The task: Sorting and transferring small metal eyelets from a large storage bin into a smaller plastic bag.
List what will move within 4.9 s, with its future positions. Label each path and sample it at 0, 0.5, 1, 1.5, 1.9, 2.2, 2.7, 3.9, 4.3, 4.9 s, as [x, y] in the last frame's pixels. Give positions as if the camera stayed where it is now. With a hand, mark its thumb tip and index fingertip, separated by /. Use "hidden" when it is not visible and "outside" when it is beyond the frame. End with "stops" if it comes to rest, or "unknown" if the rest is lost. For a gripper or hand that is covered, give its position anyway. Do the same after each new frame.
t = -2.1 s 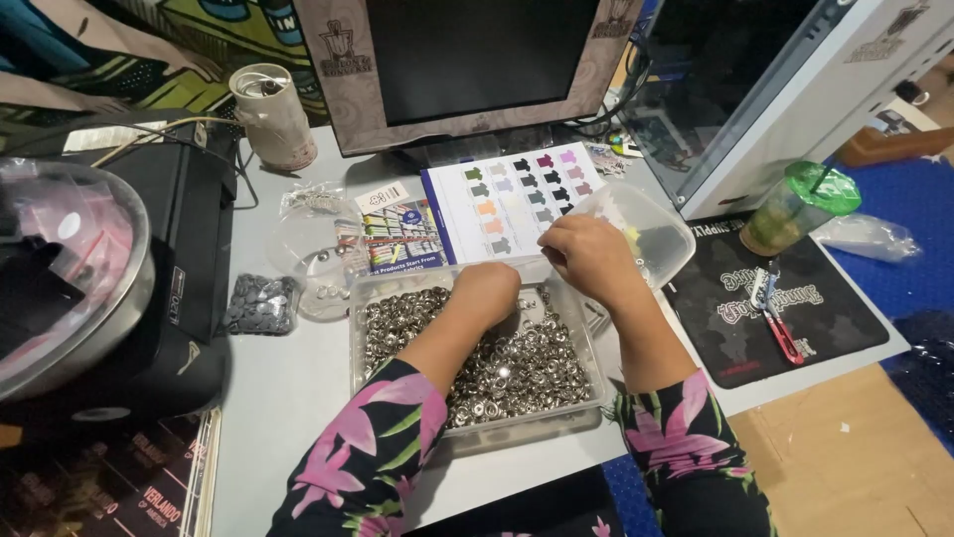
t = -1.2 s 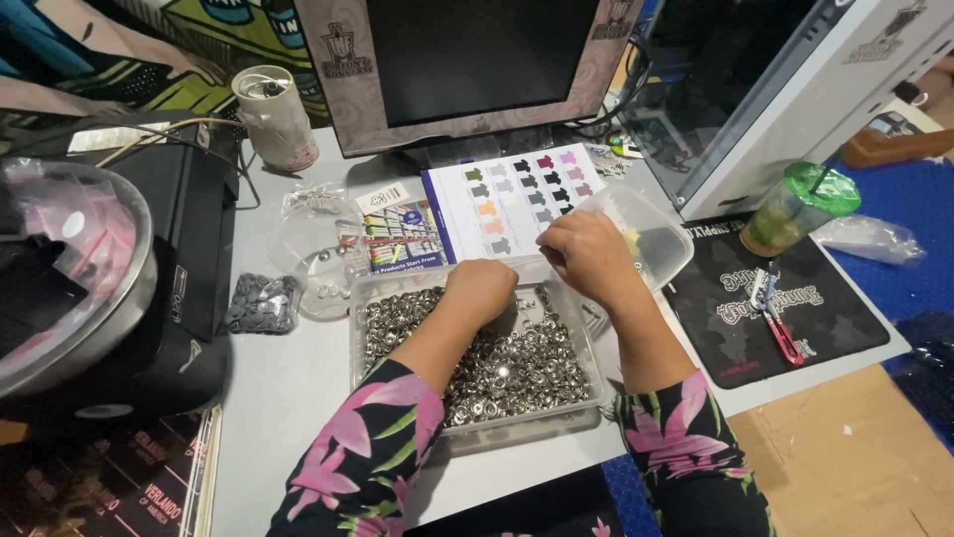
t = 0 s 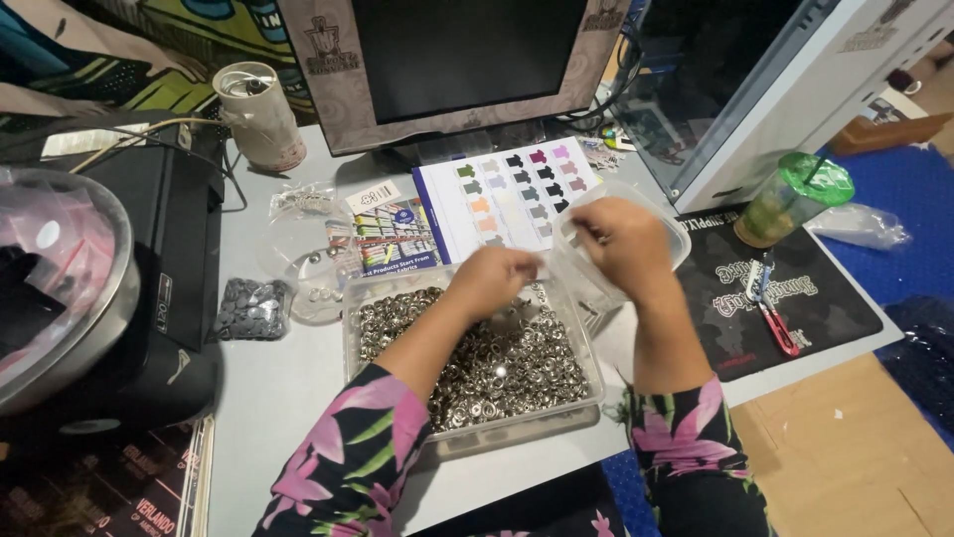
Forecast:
left hand: [533, 279]/[551, 280] [537, 304]/[537, 314] [530, 302]/[541, 309] [524, 317]/[522, 311] [534, 265]/[533, 248] [529, 255]/[537, 212] [574, 368]/[576, 338] [496, 308]/[500, 301] [509, 313]/[506, 311] [512, 318]/[509, 321]
right hand: [576, 229]/[568, 217] [592, 219]/[589, 209] [569, 231]/[568, 224] [560, 235]/[559, 229] [537, 253]/[535, 247] [538, 252]/[534, 249] [613, 225]/[605, 218] [519, 275]/[510, 275] [514, 275]/[500, 272] [512, 272]/[501, 274]

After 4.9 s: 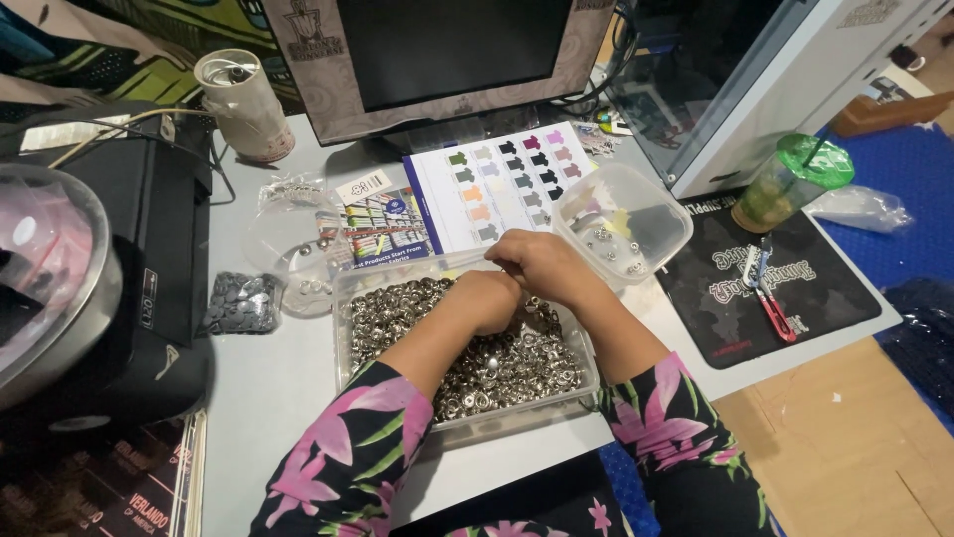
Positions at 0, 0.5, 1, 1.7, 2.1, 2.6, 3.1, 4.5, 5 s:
left hand: [505, 309]/[503, 311] [494, 271]/[492, 277] [517, 287]/[513, 288] [516, 316]/[517, 312] [519, 310]/[518, 307] [521, 253]/[522, 254] [489, 291]/[489, 293] [476, 297]/[481, 292] [488, 308]/[486, 300]
right hand: [504, 263]/[494, 264] [495, 268]/[486, 254] [553, 225]/[552, 221] [555, 220]/[548, 217] [538, 236]/[531, 234] [522, 251]/[513, 243] [596, 209]/[591, 204] [514, 281]/[514, 285] [521, 285]/[516, 287]

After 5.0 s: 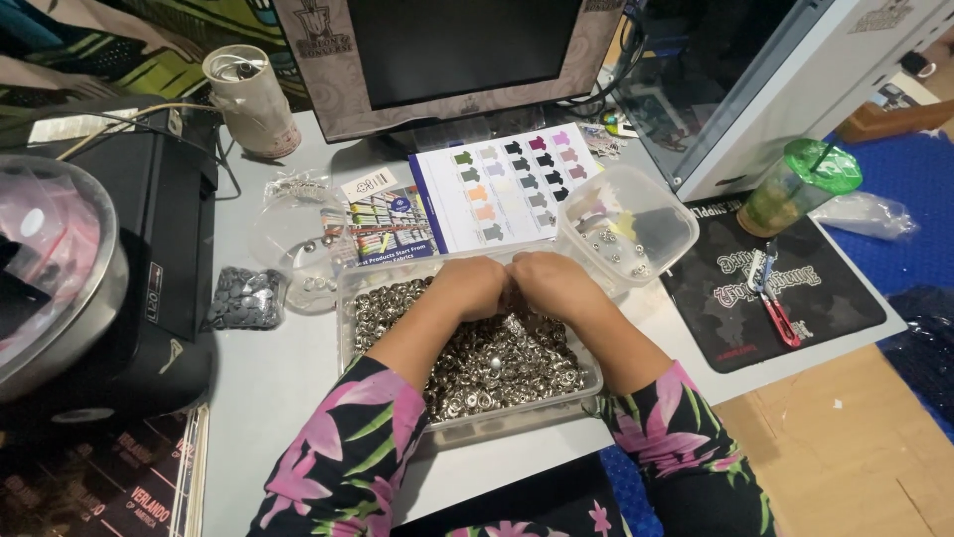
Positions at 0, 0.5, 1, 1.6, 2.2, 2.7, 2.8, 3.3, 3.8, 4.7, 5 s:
left hand: [493, 308]/[491, 299] [508, 306]/[500, 300] [503, 290]/[497, 292] [504, 269]/[504, 230] [557, 342]/[565, 320] [495, 313]/[496, 310] [487, 306]/[488, 300] [540, 329]/[539, 321] [521, 321]/[513, 308] [554, 331]/[541, 334] [554, 330]/[539, 332]
right hand: [527, 285]/[521, 288] [528, 280]/[523, 286] [526, 261]/[507, 257] [506, 264]/[499, 255] [601, 208]/[600, 203] [516, 260]/[515, 261] [514, 261]/[509, 260] stops

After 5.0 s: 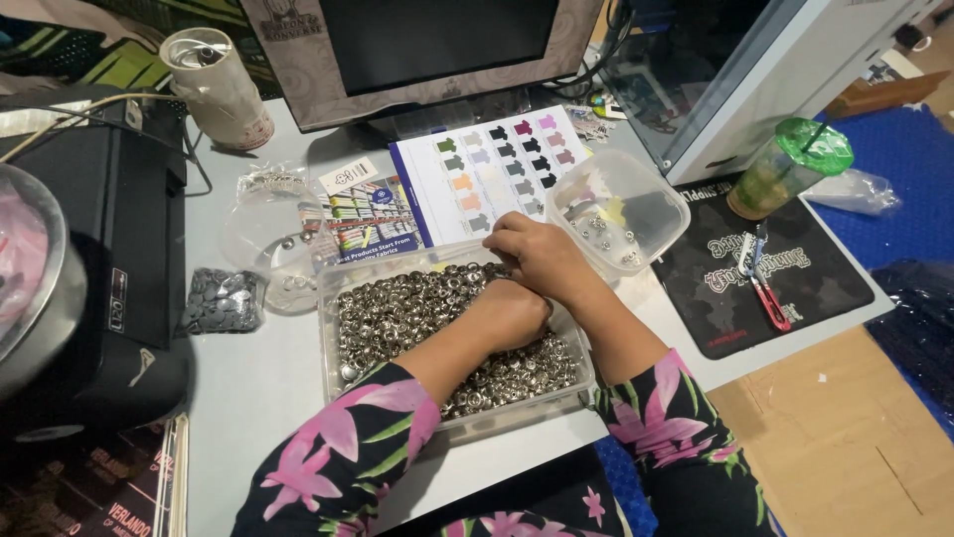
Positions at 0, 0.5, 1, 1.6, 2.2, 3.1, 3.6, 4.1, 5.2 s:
left hand: [543, 320]/[528, 323] [499, 256]/[503, 255] [524, 261]/[538, 254] [493, 299]/[492, 297] [496, 296]/[492, 293] [496, 231]/[502, 225] [512, 235]/[521, 236] [556, 350]/[566, 327] [486, 295]/[485, 291]
right hand: [503, 249]/[493, 250] [506, 242]/[498, 237] [568, 204]/[565, 198] [554, 207]/[549, 207] [509, 234]/[510, 244] [513, 233]/[511, 230] [511, 236]/[509, 233] [588, 204]/[587, 194] [489, 250]/[487, 249]

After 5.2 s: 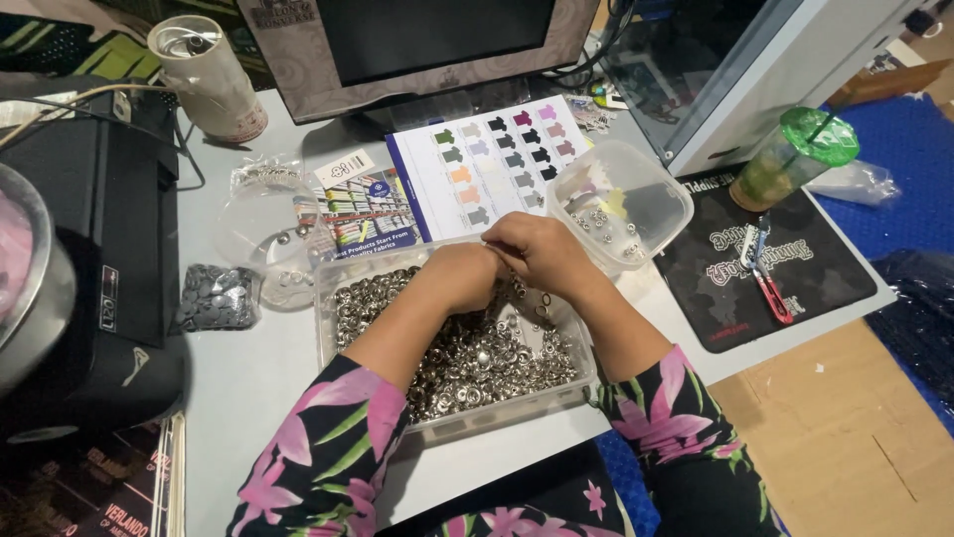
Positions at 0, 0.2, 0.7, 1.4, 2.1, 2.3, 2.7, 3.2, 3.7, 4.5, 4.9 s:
left hand: [484, 289]/[483, 285] [505, 303]/[494, 291] [538, 329]/[518, 319] [506, 229]/[517, 234] [521, 333]/[527, 327] [517, 337]/[522, 332] [516, 325]/[518, 322] [511, 322]/[512, 315] [518, 250]/[524, 257] [539, 326]/[541, 314] [529, 307]/[526, 305]
right hand: [487, 245]/[486, 243] [492, 241]/[486, 241] [489, 248]/[487, 245] [503, 229]/[500, 220] [602, 202]/[589, 194] [596, 198]/[585, 194] [556, 210]/[547, 210] [543, 212]/[536, 215] [530, 238]/[528, 228] [593, 208]/[587, 200] [582, 210]/[575, 204]

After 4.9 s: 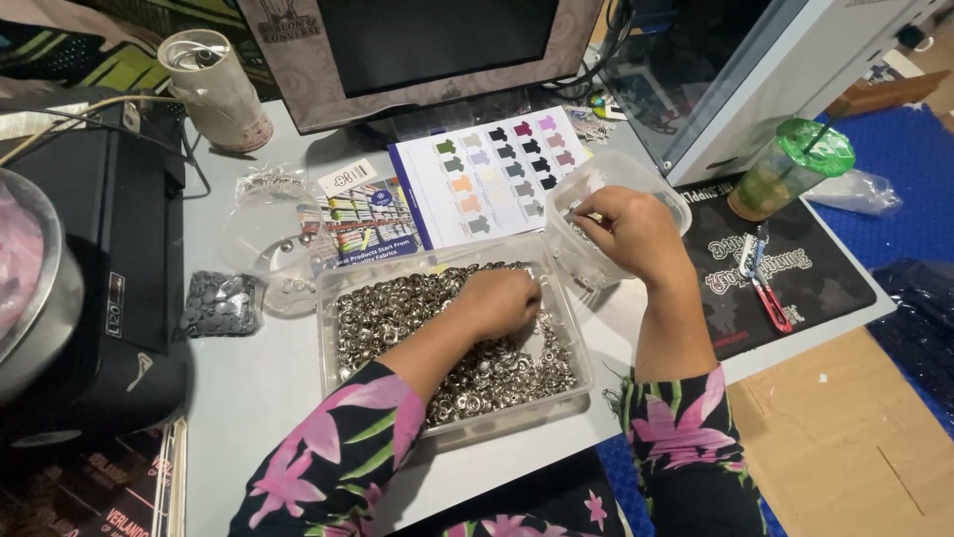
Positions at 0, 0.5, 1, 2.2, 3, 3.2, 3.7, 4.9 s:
left hand: [531, 316]/[528, 314] [540, 338]/[541, 322] [529, 326]/[529, 328] [521, 246]/[524, 240] [529, 257]/[535, 258] [522, 248]/[533, 250] [509, 316]/[513, 308] [507, 310]/[500, 305]
right hand: [582, 220]/[576, 214] [565, 222]/[560, 218] [561, 225]/[556, 221] [530, 247]/[520, 243] [540, 254]/[539, 241] [527, 249]/[522, 240] [598, 203]/[594, 197] [546, 228]/[541, 227]

